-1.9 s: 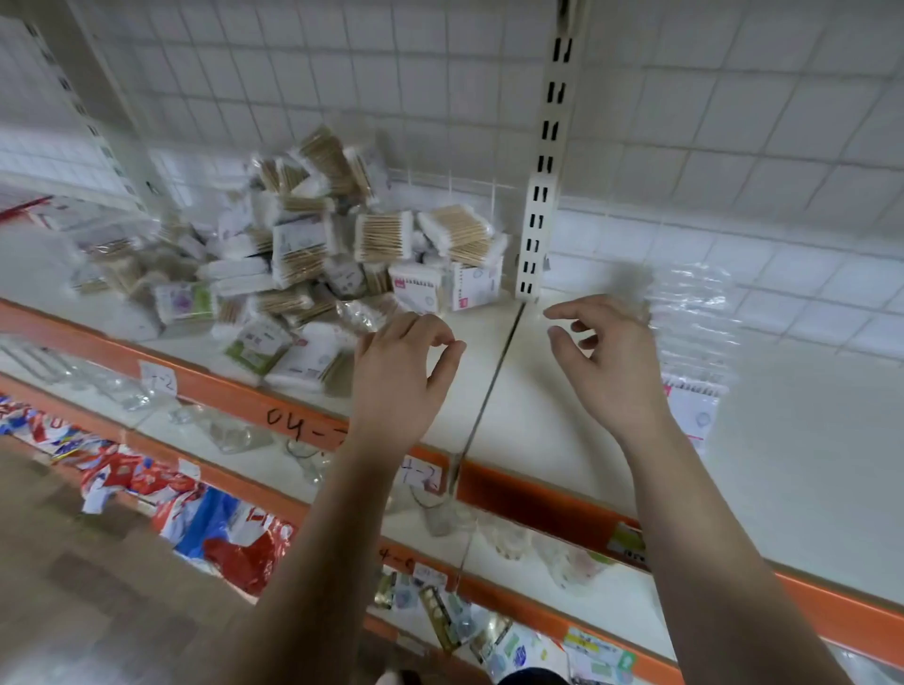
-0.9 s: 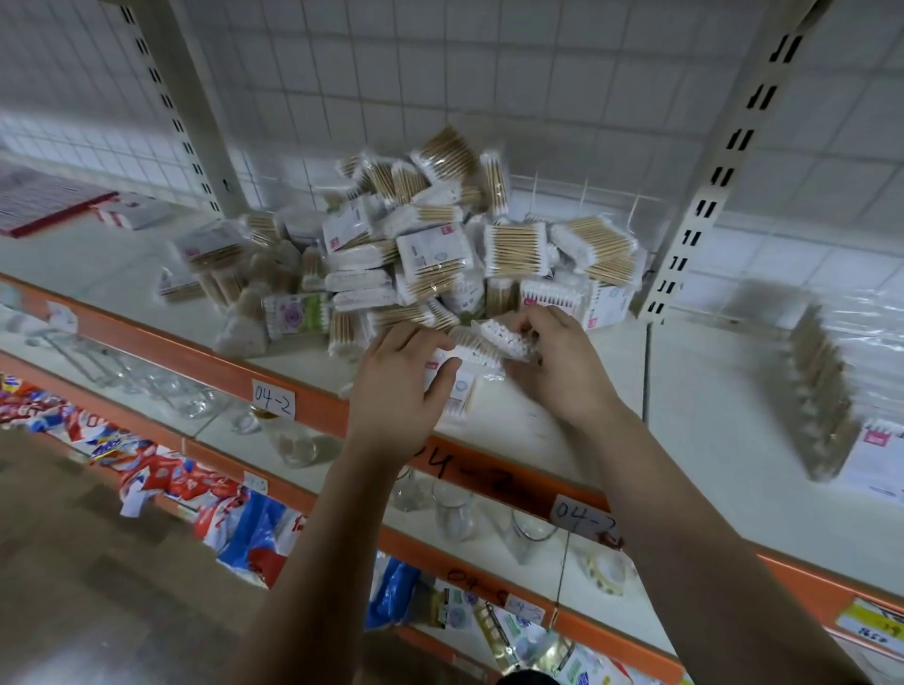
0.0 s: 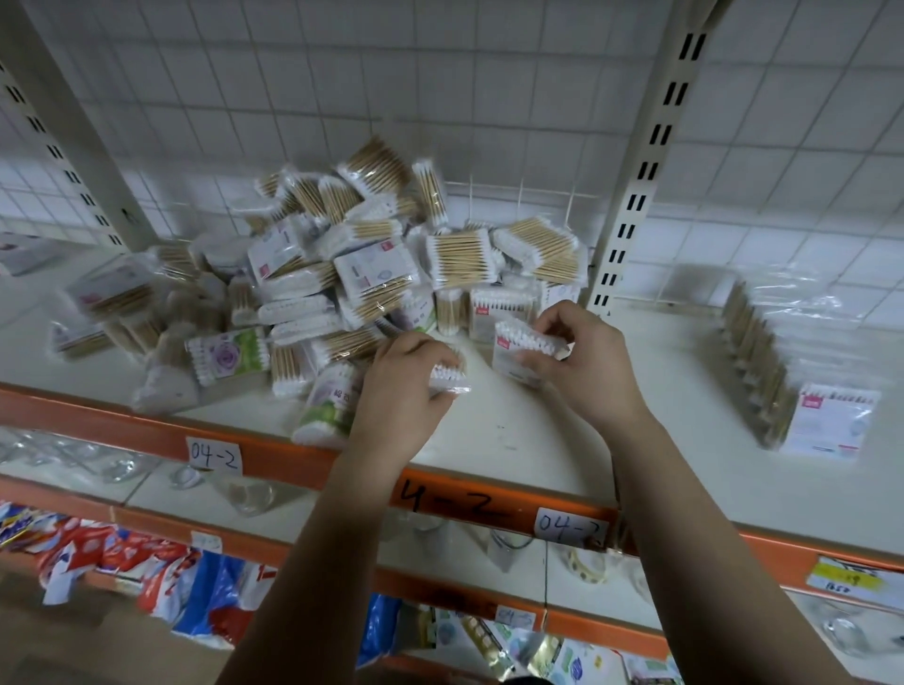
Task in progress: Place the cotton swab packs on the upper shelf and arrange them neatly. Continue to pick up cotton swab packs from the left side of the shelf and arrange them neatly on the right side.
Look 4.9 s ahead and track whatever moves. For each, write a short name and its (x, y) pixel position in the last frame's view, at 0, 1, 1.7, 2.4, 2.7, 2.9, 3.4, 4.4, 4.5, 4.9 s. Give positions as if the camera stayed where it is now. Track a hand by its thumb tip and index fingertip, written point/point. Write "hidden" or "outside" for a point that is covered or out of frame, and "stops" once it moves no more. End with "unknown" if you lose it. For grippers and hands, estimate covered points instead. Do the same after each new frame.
cotton swab pack with pink logo: (525, 349) (809, 435) outside outside outside outside outside hidden hidden hidden
cotton swab pack with pink logo: (445, 379) (663, 392) (718, 410) (818, 453) (849, 476) (848, 479) (836, 465) stops
left hand: (449, 390)/(456, 364) (681, 392)/(675, 361) (745, 411)/(730, 377) (884, 454)/(838, 411) (900, 483)/(873, 440) (889, 485)/(873, 444) (881, 455)/(865, 414) (530, 385)/(510, 382) (491, 389)/(475, 385) (364, 396)/(356, 394)
right hand: (521, 358)/(541, 339) (802, 428)/(808, 402) (854, 437)/(855, 399) outside (891, 453)/(893, 440) (895, 454)/(892, 443) (895, 454)/(889, 444) (620, 365)/(609, 354) (573, 376)/(561, 364) (431, 406)/(427, 390)

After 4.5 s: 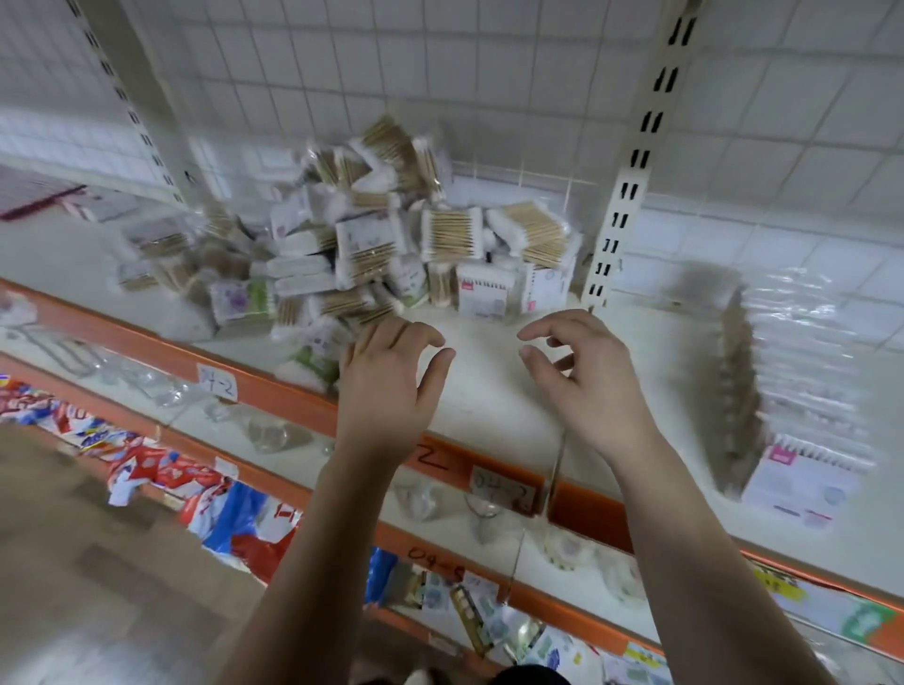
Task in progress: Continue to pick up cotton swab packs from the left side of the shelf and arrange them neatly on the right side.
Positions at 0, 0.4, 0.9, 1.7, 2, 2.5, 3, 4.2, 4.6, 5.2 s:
cotton swab pack with pink logo: (374, 367) (374, 367) (375, 366) (430, 343) (443, 341) (446, 340) (519, 324) (861, 324) (843, 325) (853, 329)
cotton swab pack with pink logo: (370, 246) (370, 246) (370, 246) (370, 246) (385, 233) (386, 247) (453, 268) (809, 273) (835, 272) outside
left hand: (437, 350)/(432, 348) (329, 343)/(328, 342) (297, 332)/(300, 330) (355, 240)/(365, 232) (372, 240)/(379, 212) (402, 268)/(376, 201) (460, 262)/(437, 223) (805, 275)/(783, 248) (832, 269)/(810, 243) outside
right hand: (520, 348)/(510, 336) (390, 360)/(393, 348) (351, 374)/(386, 324) (419, 338)/(437, 321) (430, 336)/(450, 320) (433, 336)/(454, 317) (511, 320)/(538, 299) (871, 324)/(886, 310) (864, 317)/(866, 301) outside

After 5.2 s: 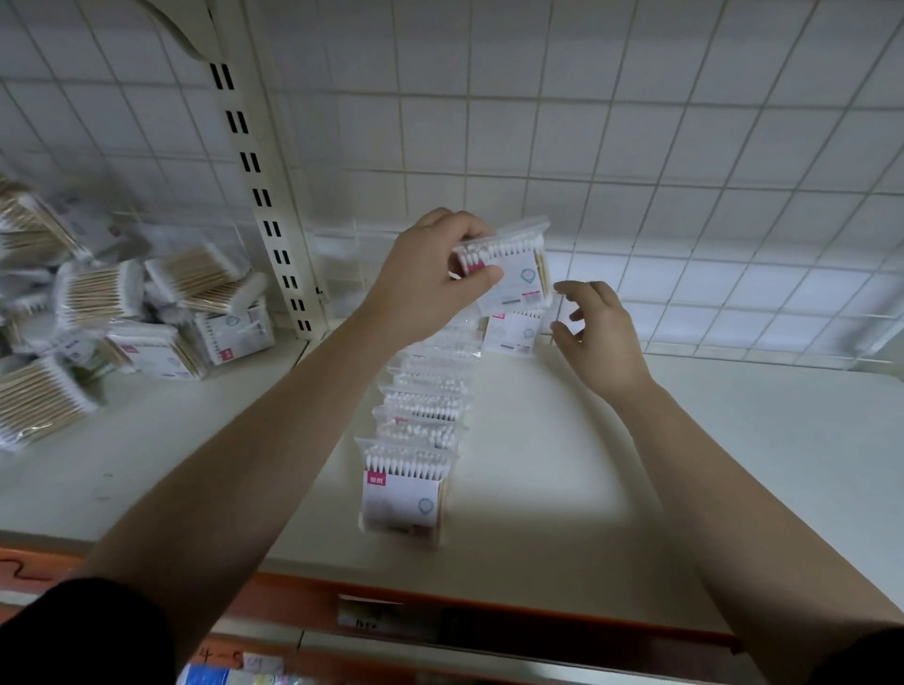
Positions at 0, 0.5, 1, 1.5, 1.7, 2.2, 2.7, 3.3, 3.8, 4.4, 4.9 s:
cotton swab pack with pink logo: (507, 270) (522, 329) (512, 338) stops
cotton swab pack with pink logo: (154, 350) (154, 350) (154, 350) (154, 350) (154, 350) (152, 351) (151, 351) (174, 358) (208, 356) (287, 311) (530, 303)
cotton swab pack with pink logo: (99, 294) (99, 294) (99, 294) (99, 294) (99, 294) (99, 294) (99, 294) (106, 292) (102, 288) (157, 273) (385, 277)
left hand: (497, 272)/(489, 249) (515, 332)/(512, 304) (510, 329)/(503, 302) (491, 273)/(479, 276) (422, 274)/(414, 274) (149, 329)/(160, 322) outside/(6, 356) (87, 328)/(93, 293) (77, 288)/(86, 267) (139, 281)/(112, 217) (379, 309)/(349, 266)
right hand: (562, 327)/(558, 293) (595, 369)/(581, 365) (594, 369)/(580, 365) (591, 321)/(577, 312) (526, 294)/(512, 283) (236, 291)/(229, 278) (133, 351)/(129, 322) (132, 363)/(144, 341) (165, 361)/(178, 342) (254, 313)/(262, 294) (520, 304)/(541, 279)

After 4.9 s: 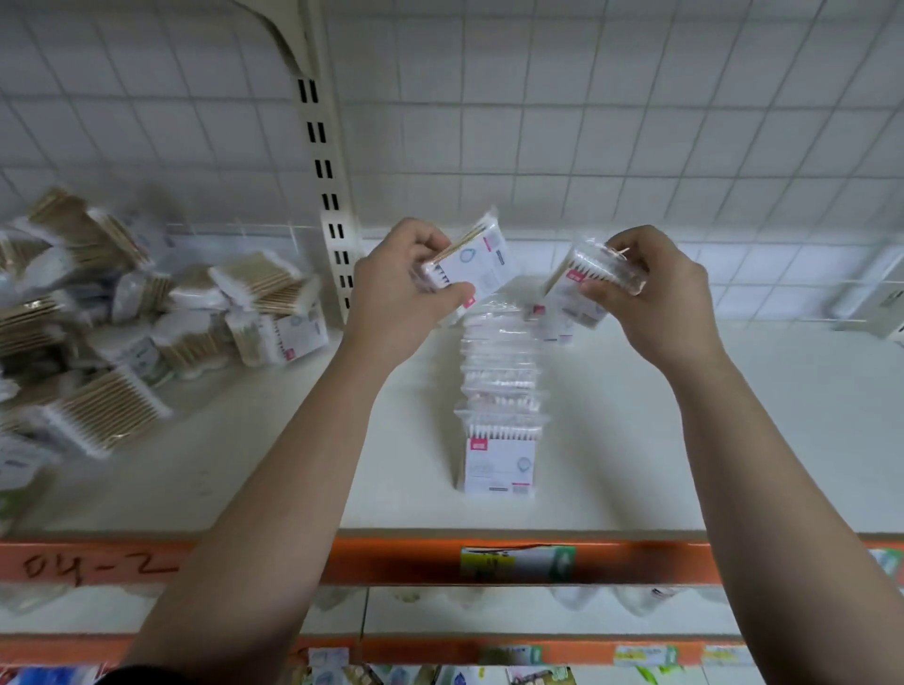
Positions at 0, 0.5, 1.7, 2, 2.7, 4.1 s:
cotton swab pack with pink logo: (589, 281) (568, 338) hidden hidden hidden hidden
cotton swab pack with pink logo: (470, 264) (515, 275) (586, 323) (572, 352) (571, 346) (553, 349)
left hand: (471, 292)/(448, 254) (506, 290)/(489, 247) (587, 328)/(584, 298) (572, 352)/(570, 326) (571, 336)/(566, 301) (125, 349)/(139, 339)
right hand: (589, 281)/(606, 258) (577, 339)/(572, 318) (614, 357)/(611, 354) (612, 356)/(611, 353) (625, 336)/(617, 323) (248, 319)/(241, 299)

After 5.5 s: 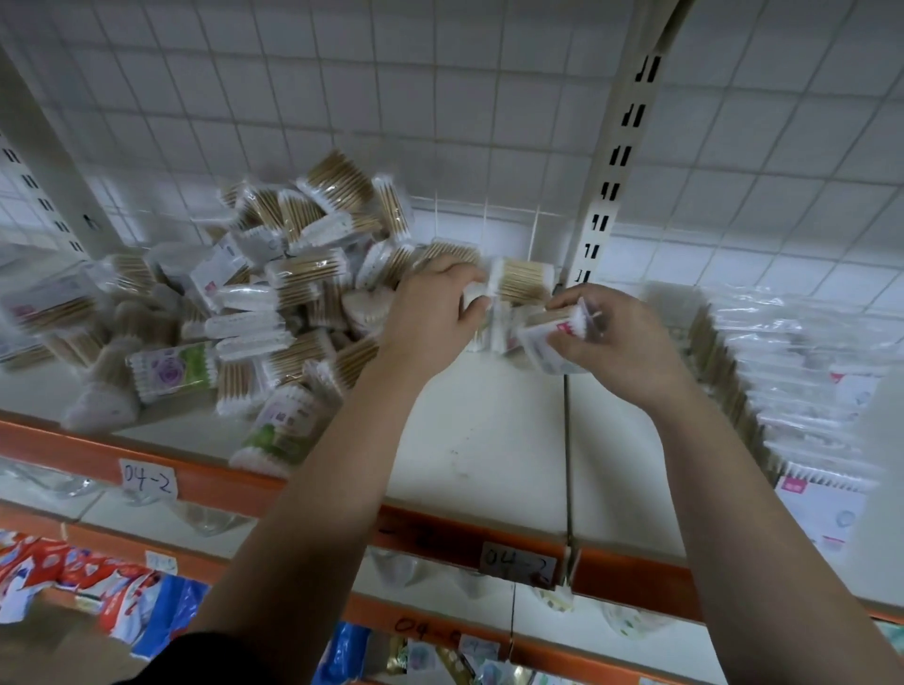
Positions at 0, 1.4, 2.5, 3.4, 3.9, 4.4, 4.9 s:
cotton swab pack with pink logo: (555, 338) (608, 363) outside outside hidden hidden hidden
cotton swab pack with pink logo: (477, 290) (547, 288) (848, 312) outside (880, 430) (873, 428) (870, 422)
left hand: (485, 298)/(484, 279) (547, 297)/(540, 260) (867, 311)/(868, 264) outside (901, 429)/(880, 390) (884, 419)/(872, 379) (897, 398)/(888, 348)
right hand: (554, 337)/(551, 309) (597, 361)/(618, 328) outside outside (889, 426)/(883, 421) (897, 418)/(885, 413) outside

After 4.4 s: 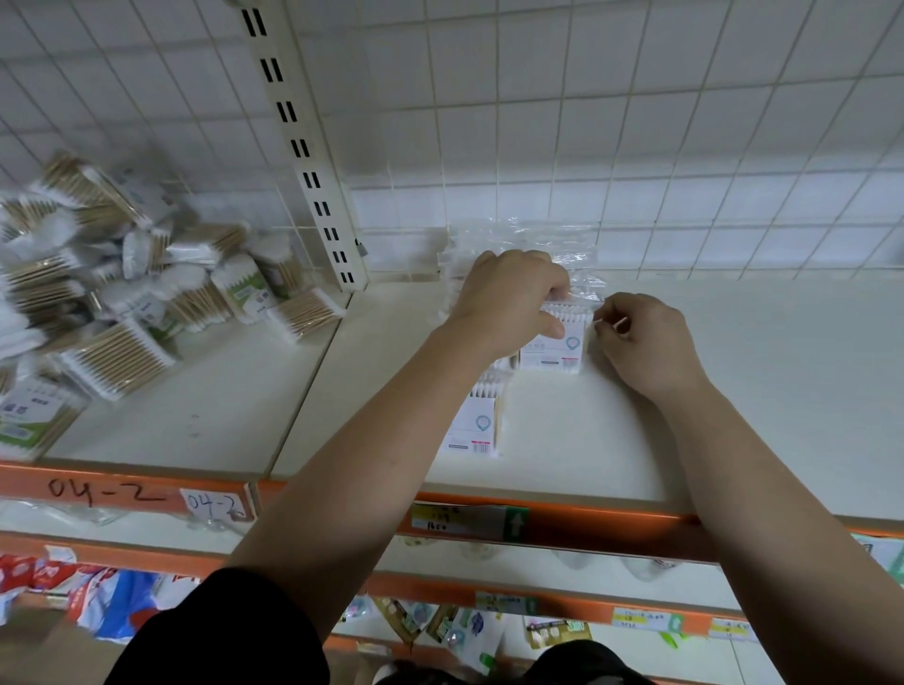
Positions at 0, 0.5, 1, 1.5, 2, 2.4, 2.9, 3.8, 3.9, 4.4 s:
cotton swab pack with pink logo: (305, 314) (305, 314) (305, 314) (305, 314) (305, 314) (301, 313) (298, 300) (292, 309) (290, 309) (285, 297)
cotton swab pack with pink logo: (117, 359) (117, 359) (117, 359) (117, 359) (117, 359) (117, 359) (117, 359) (163, 364) (164, 355) (174, 345)
left hand: (564, 329)/(560, 293) (558, 308)/(552, 262) (525, 293)/(524, 264) (448, 264)/(449, 249) (253, 280)/(256, 266) (200, 313)/(203, 299) (188, 315)/(201, 300) (155, 390)/(152, 340) (153, 378)/(153, 337) (160, 345)/(158, 323)
right hand: (609, 326)/(595, 323) (624, 276)/(609, 252) (617, 273)/(603, 273) (516, 246)/(516, 224) (300, 285)/(304, 264) (257, 343)/(292, 307) (284, 289)/(284, 281) (268, 314)/(272, 288) (265, 314)/(270, 288) (257, 302)/(263, 277)

